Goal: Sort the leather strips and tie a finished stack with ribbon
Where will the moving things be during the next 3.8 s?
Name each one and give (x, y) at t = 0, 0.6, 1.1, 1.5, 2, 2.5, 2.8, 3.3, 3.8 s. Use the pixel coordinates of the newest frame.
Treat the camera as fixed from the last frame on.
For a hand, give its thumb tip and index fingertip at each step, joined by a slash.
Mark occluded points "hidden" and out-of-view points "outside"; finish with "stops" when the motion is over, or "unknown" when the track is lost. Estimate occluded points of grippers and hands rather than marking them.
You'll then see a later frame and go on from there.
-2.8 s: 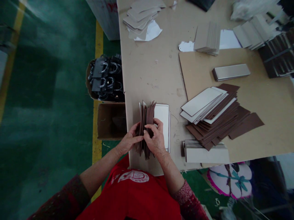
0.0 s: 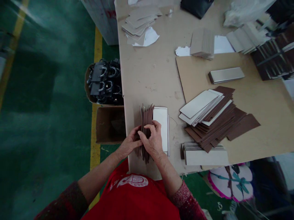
stack of brown and white leather strips: (147, 130) (150, 133) (161, 133) (161, 134) (156, 118) (158, 107) (157, 106) (166, 104) (172, 102)
left hand: (143, 141)/(141, 127) (142, 139)/(140, 128) (152, 134)/(151, 125) (161, 134)/(155, 127) (158, 115)/(152, 108) (157, 103)/(153, 98) (158, 102)/(154, 98) (169, 99)/(163, 95) (176, 98)/(171, 90)
right hand: (142, 133)/(145, 128) (152, 133)/(154, 123) (169, 131)/(170, 121) (169, 132)/(177, 126) (160, 115)/(172, 112) (167, 113)/(174, 108) (165, 145)/(169, 135) (163, 141)/(164, 138) unknown

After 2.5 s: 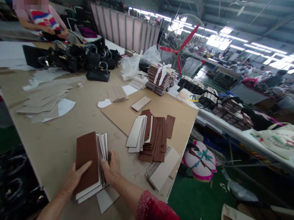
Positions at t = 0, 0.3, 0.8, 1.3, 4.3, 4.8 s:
stack of brown and white leather strips: (91, 165) (91, 164) (100, 155) (105, 149) stops
left hand: (90, 161)/(87, 157) (90, 160)/(87, 157) (99, 149)/(96, 147) (105, 144)/(100, 139) unknown
right hand: (104, 163)/(111, 152) (121, 195)/(117, 182) (121, 192)/(119, 189) unknown

